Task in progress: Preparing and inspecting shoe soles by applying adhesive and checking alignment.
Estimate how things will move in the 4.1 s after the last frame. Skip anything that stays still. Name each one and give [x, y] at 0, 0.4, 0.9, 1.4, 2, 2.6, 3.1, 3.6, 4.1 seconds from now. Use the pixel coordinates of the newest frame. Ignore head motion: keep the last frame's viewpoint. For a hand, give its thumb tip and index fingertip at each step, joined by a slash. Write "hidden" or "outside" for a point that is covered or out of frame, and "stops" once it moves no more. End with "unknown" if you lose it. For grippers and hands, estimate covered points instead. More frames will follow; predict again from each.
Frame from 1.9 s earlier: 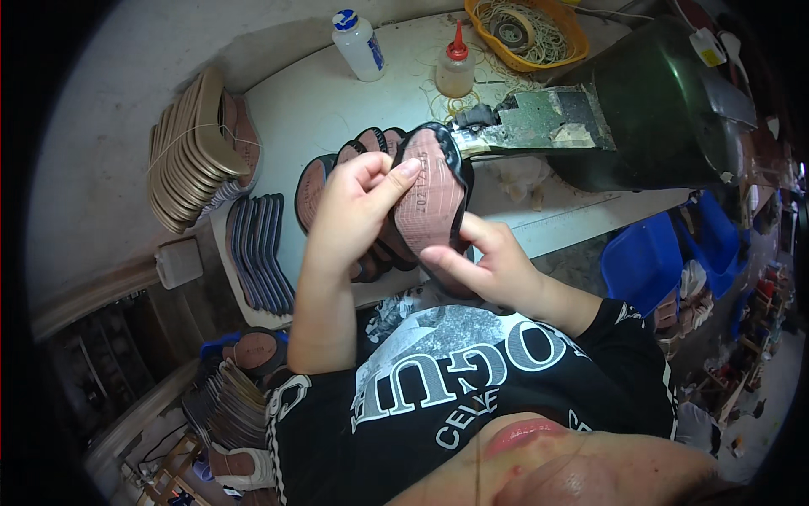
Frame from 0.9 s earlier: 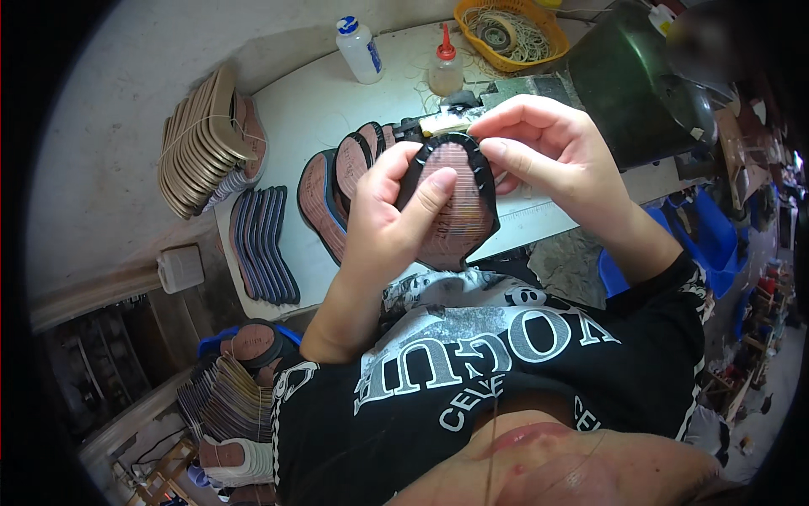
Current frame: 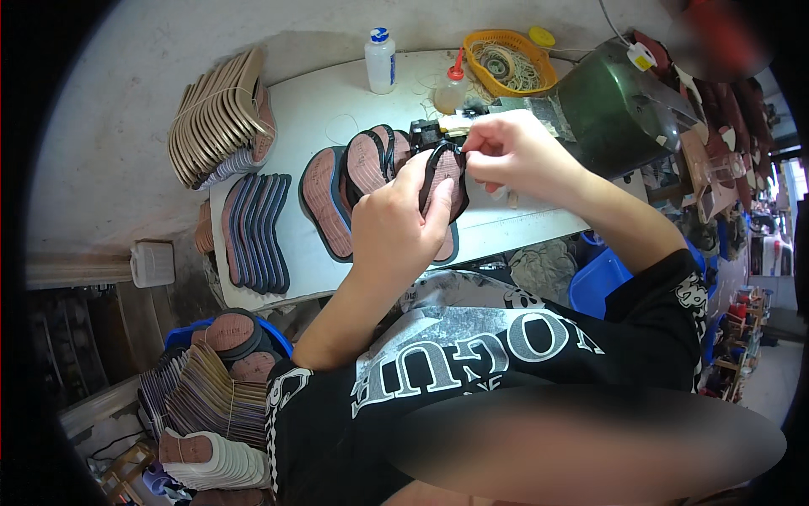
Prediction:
pink and black shoe insole: [445, 190] [444, 186] [439, 196] [423, 196] [421, 172] [426, 169] [438, 164] [449, 156] [450, 147]
left hand: [448, 187]/[434, 160] [449, 185]/[437, 153] [444, 189]/[435, 161] [439, 161]/[425, 162] [436, 134]/[413, 147] [441, 127]/[413, 146] [451, 116]/[421, 140] [447, 126]/[409, 141] [430, 112]/[402, 132]
right hand: [471, 163]/[477, 163] [467, 169]/[473, 162] [469, 168]/[484, 175] [436, 219]/[429, 228] [426, 186]/[410, 192] [438, 181]/[421, 185] [458, 166]/[448, 181] [467, 166]/[444, 165] [480, 161]/[464, 177]

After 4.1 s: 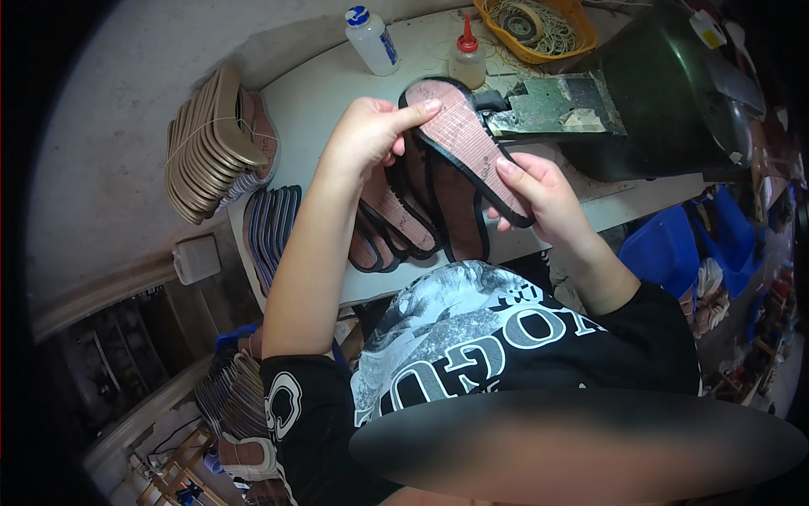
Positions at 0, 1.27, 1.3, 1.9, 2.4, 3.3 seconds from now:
pink and black shoe insole: [465, 145] [391, 188] [390, 187] [399, 185] stops
left hand: [436, 105]/[407, 132] [415, 186]/[405, 161] [416, 186]/[410, 161] [428, 187]/[413, 162] [443, 193]/[442, 172] [438, 196]/[433, 172]
right hand: [501, 162]/[485, 178] [463, 193]/[471, 182] [465, 196]/[471, 184] [468, 195]/[477, 184] [483, 195]/[491, 187] [472, 190]/[479, 179]

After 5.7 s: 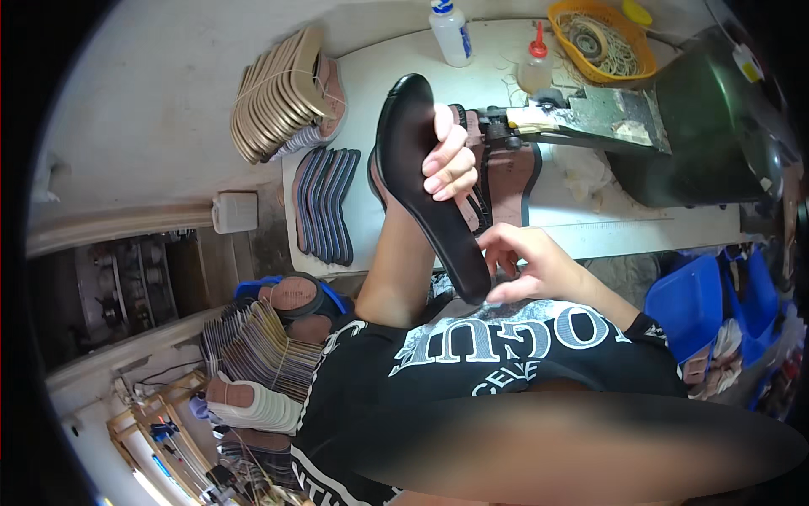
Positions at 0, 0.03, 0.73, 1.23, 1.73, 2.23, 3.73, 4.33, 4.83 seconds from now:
pink and black shoe insole: [422, 187] [420, 189] [443, 163] [401, 185] [345, 172] [351, 160] [413, 184] [362, 193] [362, 169]
white glue bottle with blue cap: [451, 34] [451, 34] [451, 34] [451, 34] [451, 34] [451, 34] [451, 34] [451, 34] [432, 32]
left hand: [412, 123]/[434, 137] [419, 124]/[436, 141] [398, 136]/[409, 145] [346, 206]/[434, 140] [428, 172]/[361, 113] [430, 176]/[409, 111] [428, 210]/[422, 136] [359, 188]/[374, 147] [362, 162]/[357, 124]
right hand: [486, 296]/[482, 253] [486, 291]/[484, 254] [478, 180]/[478, 144] [402, 120]/[404, 128] [394, 145]/[389, 110] [424, 161]/[413, 117] [439, 145]/[442, 129] [464, 43]/[496, 35] [432, 51]/[434, 15]

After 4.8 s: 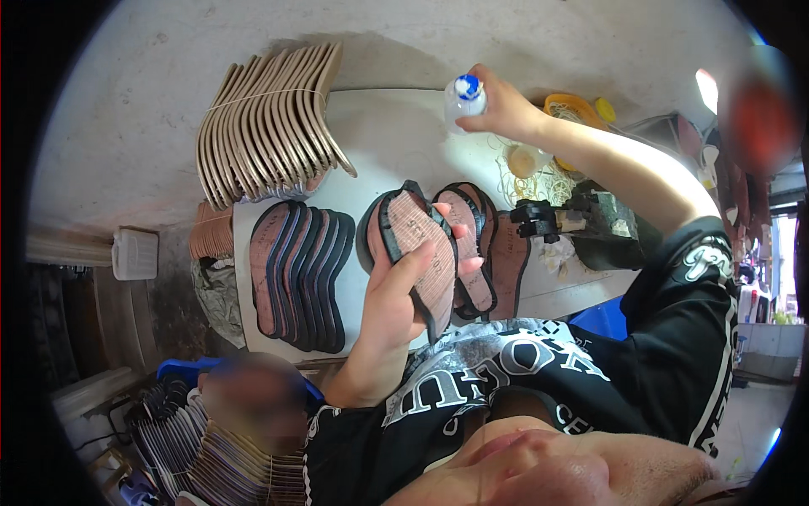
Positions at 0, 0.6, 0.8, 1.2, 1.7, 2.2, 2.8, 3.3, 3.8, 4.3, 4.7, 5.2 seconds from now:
pink and black shoe insole: [422, 256] [467, 257] [473, 263] [474, 264] [475, 265] [483, 260] [423, 251] [430, 261] [456, 264] [561, 278] [581, 271] [582, 268]
white glue bottle with blue cap: [464, 104] [486, 130] [491, 128] [500, 124] [499, 119] [500, 133] [456, 113] [465, 108] [484, 104] stops
left hand: [429, 248]/[413, 197] [479, 231]/[476, 198] [483, 232]/[481, 201] unknown
right hand: [461, 124]/[466, 85] [491, 158]/[465, 120] [495, 154]/[468, 123] [498, 148]/[472, 120] [502, 144]/[475, 114] [513, 154]/[488, 109] [448, 142]/[446, 117] [456, 120]/[458, 101] [531, 219]/[526, 123] [592, 346]/[611, 227] [583, 327]/[604, 221] [587, 326]/[594, 222]

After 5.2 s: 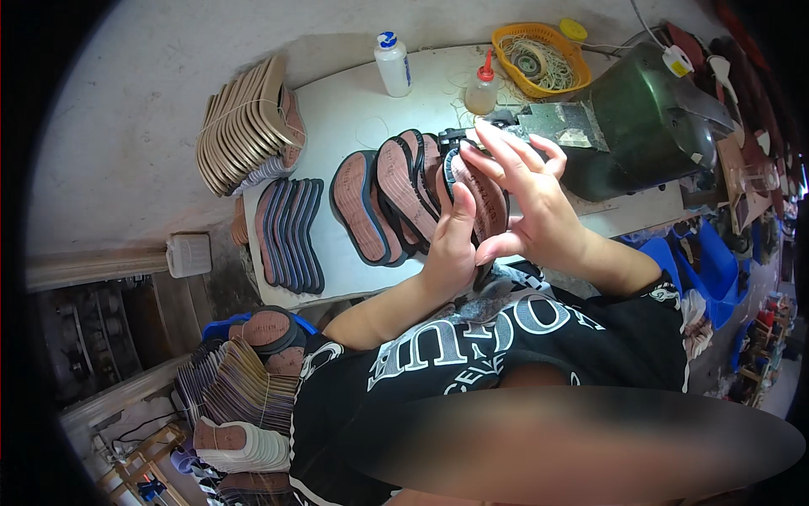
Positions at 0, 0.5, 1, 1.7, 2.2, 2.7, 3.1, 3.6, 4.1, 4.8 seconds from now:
pink and black shoe insole: [478, 202] [466, 203] [437, 188] [362, 169] [358, 175] [381, 188] [430, 190] [431, 190] [430, 203] [433, 208]
left hand: [452, 183]/[493, 163] [444, 188]/[478, 156] [409, 171]/[443, 139] [440, 184]/[414, 117] [426, 188]/[448, 165] [436, 222]/[459, 171] [433, 214]/[434, 168] [428, 188]/[419, 176] [431, 209]/[424, 189] [444, 177]/[433, 175]
right hand: [476, 272]/[477, 147] [475, 283]/[477, 164] [459, 285]/[458, 169] [504, 153]/[491, 139] [470, 162]/[468, 169] [480, 163]/[479, 190] [472, 153]/[457, 153] [477, 161]/[447, 173] [472, 190]/[456, 194] [468, 182]/[466, 177]

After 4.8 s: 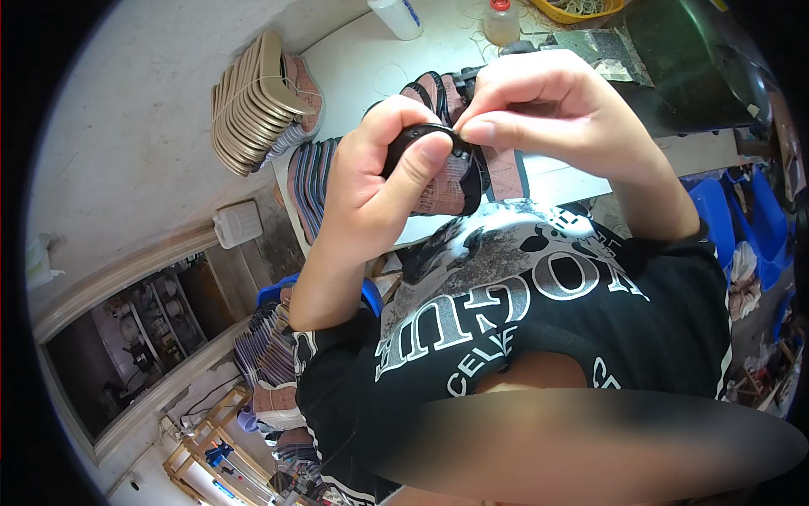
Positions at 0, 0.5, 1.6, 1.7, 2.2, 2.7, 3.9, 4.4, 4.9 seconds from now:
pink and black shoe insole: [440, 175] [436, 175] [442, 176] [447, 175] [435, 135] [444, 152] [321, 119] [390, 153] [427, 139]
left hand: [447, 139]/[439, 135] [442, 145]/[436, 136] [412, 131]/[400, 119] [424, 128]/[409, 118] [399, 83]/[405, 72] [444, 132]/[430, 111] [395, 196]/[400, 180] [393, 152]/[383, 139] [437, 100]/[427, 106]
right hand: [477, 141]/[476, 134] [467, 152]/[460, 150] [457, 157]/[442, 155] [465, 172]/[453, 162] [485, 146]/[467, 123] [490, 154]/[491, 136] [449, 199]/[432, 137] [420, 188]/[432, 149] [435, 143]/[418, 162]

